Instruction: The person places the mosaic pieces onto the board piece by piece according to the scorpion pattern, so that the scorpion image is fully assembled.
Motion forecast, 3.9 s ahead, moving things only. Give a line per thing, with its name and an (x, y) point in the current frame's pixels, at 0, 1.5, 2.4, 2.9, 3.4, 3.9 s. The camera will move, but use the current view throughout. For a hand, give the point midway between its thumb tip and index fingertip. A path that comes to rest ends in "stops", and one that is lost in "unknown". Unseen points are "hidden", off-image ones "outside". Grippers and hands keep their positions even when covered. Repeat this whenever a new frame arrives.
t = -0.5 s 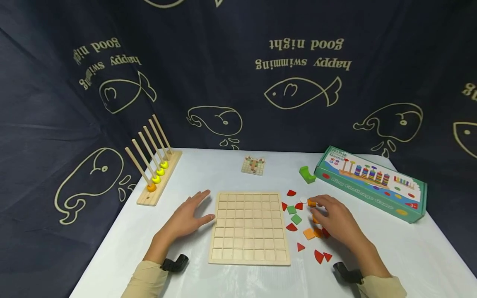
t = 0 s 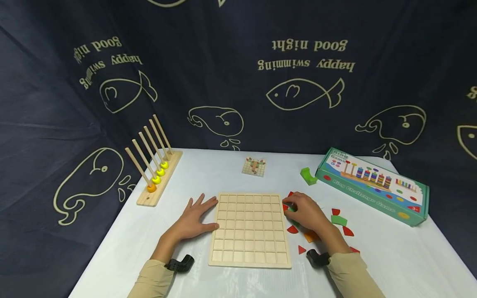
red quarter-circle tile: (285, 207) (290, 209) (271, 201) stops
right hand: (286, 208) (291, 209) (273, 202) (270, 204) (282, 203) (302, 208)

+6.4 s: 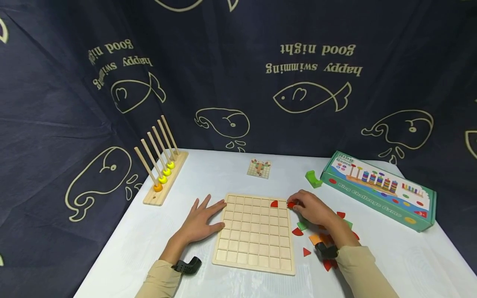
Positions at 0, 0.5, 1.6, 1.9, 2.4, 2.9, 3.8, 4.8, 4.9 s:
red quarter-circle tile: (291, 204) (285, 213) stops
green square tile: (302, 226) (302, 226) (302, 226) (302, 226) (303, 224) (293, 215) (274, 211) stops
right hand: (292, 206) (285, 214) (285, 211) (296, 215) (303, 227) (292, 217) (274, 214) (286, 211) (289, 211)

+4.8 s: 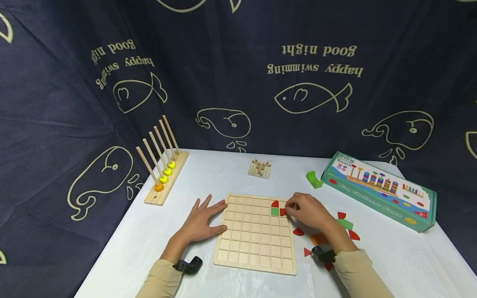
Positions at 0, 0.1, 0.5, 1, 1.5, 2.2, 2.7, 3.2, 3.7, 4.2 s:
red quarter-circle tile: (298, 232) (298, 232) (298, 232) (297, 232) (299, 230) (302, 226) (296, 219) (281, 211) (269, 207) (265, 211)
right hand: (287, 211) (290, 211) (304, 214) (300, 232) (299, 230) (301, 229) (294, 222) (279, 214) (267, 211) (264, 213)

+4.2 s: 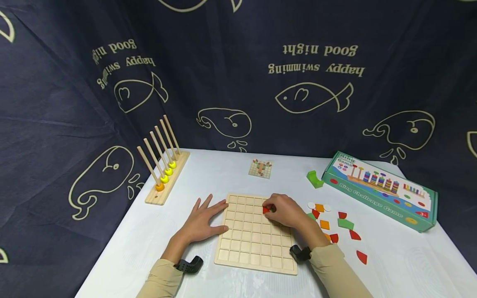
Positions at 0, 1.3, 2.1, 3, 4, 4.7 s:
green square tile: (311, 216) (311, 216) (310, 217) (309, 216) (281, 215) (268, 218)
right hand: (265, 213) (312, 217) (311, 218) (308, 219) (281, 218) (268, 220)

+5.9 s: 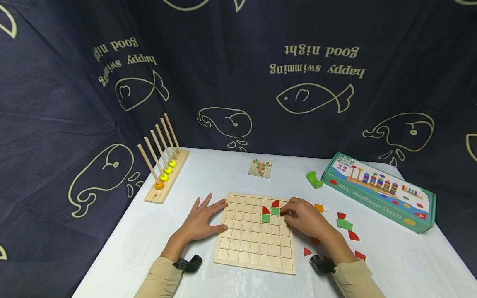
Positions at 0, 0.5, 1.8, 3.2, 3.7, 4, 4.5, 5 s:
red quarter-circle tile: (315, 214) (315, 214) (315, 214) (315, 214) (309, 216) (300, 218) (286, 223) (269, 228)
right hand: (283, 217) (303, 211) (319, 210) (316, 217) (309, 219) (301, 221) (286, 227) (269, 231)

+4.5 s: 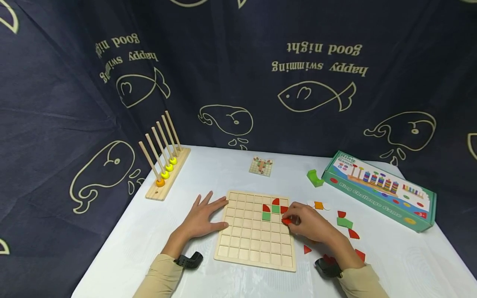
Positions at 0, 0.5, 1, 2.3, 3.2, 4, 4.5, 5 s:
red quarter-circle tile: (287, 221) (269, 226) (265, 226) stops
orange square tile: (324, 223) (324, 223) (324, 223) (324, 223) (324, 223) (318, 219) (298, 213) (281, 207)
right hand: (287, 225) (270, 229) (267, 227) (295, 213) (320, 217) (316, 221) (298, 215) (282, 209)

